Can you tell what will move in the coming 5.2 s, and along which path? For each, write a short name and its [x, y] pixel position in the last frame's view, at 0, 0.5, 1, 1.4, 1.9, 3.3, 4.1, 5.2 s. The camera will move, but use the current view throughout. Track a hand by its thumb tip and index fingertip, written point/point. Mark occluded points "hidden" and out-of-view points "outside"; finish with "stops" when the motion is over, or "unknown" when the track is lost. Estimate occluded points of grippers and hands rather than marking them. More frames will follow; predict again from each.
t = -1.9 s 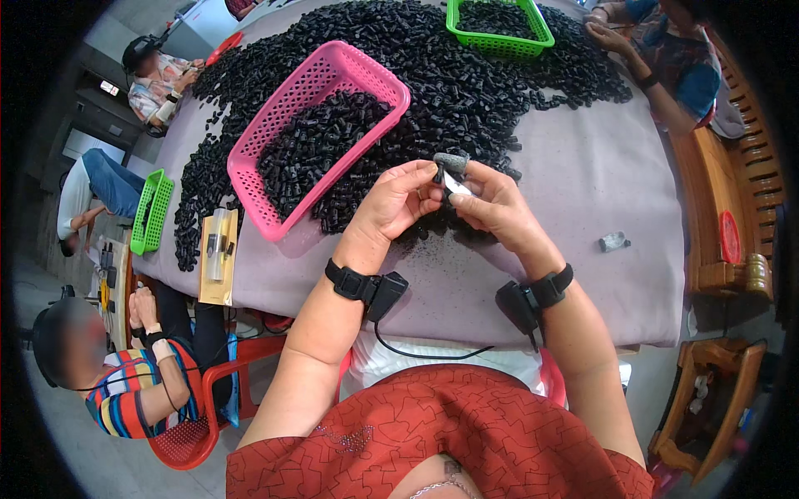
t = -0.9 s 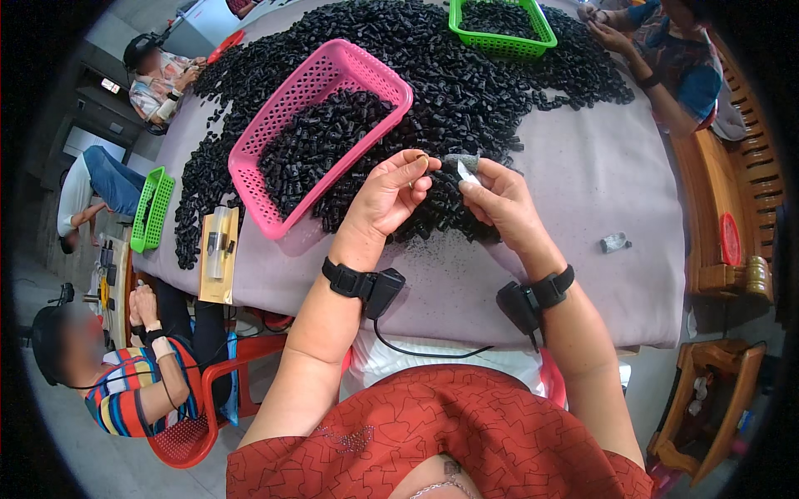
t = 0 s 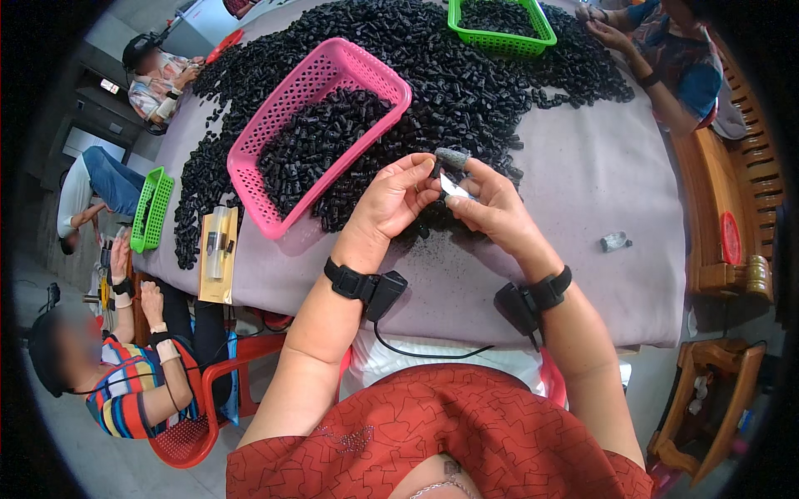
small trimming knife: [457, 192] [462, 187] [456, 195] [461, 193] [479, 180] [483, 148] [472, 158] [480, 158]
small black plastic part: [437, 170] [447, 178] [442, 176] [443, 183] [338, 132] hidden hidden hidden
left hand: [424, 159]/[432, 156] [433, 166]/[439, 160] [432, 166]/[437, 156] [435, 169]/[440, 157] [342, 127]/[336, 119] [440, 172]/[443, 169] [445, 165]/[452, 163] [432, 155]/[438, 149]
right hand: [450, 200]/[444, 163] [454, 195]/[448, 157] [449, 202]/[441, 165] [456, 200]/[443, 168] [464, 188]/[459, 161] [470, 155]/[473, 149] [460, 158]/[457, 155] [474, 162]/[473, 159]

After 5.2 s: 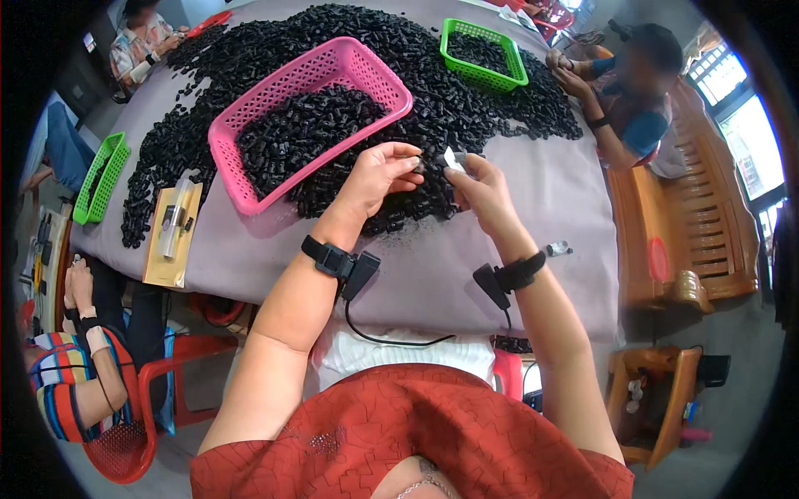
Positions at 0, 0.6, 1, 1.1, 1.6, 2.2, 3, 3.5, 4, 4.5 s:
small trimming knife: [456, 167] [441, 194] [441, 197] [440, 198] [441, 199] [444, 199] [454, 183] stops
small black plastic part: [419, 166] [425, 179] [425, 188] [423, 188] [424, 187] [427, 187] [338, 112] hidden hidden hidden
left hand: [414, 159]/[418, 155] [418, 167]/[423, 161] [419, 176]/[427, 167] [418, 177]/[426, 168] [419, 174]/[427, 165] [422, 171]/[430, 163] [342, 116]/[341, 106] [414, 174]/[417, 155] [411, 174]/[413, 161] [406, 158]/[408, 147]
right hand: [451, 169]/[448, 168] [437, 196]/[428, 164] [438, 202]/[425, 172] [438, 202]/[425, 174] [439, 203]/[427, 178] [441, 202]/[428, 176] [449, 183]/[442, 179] stops

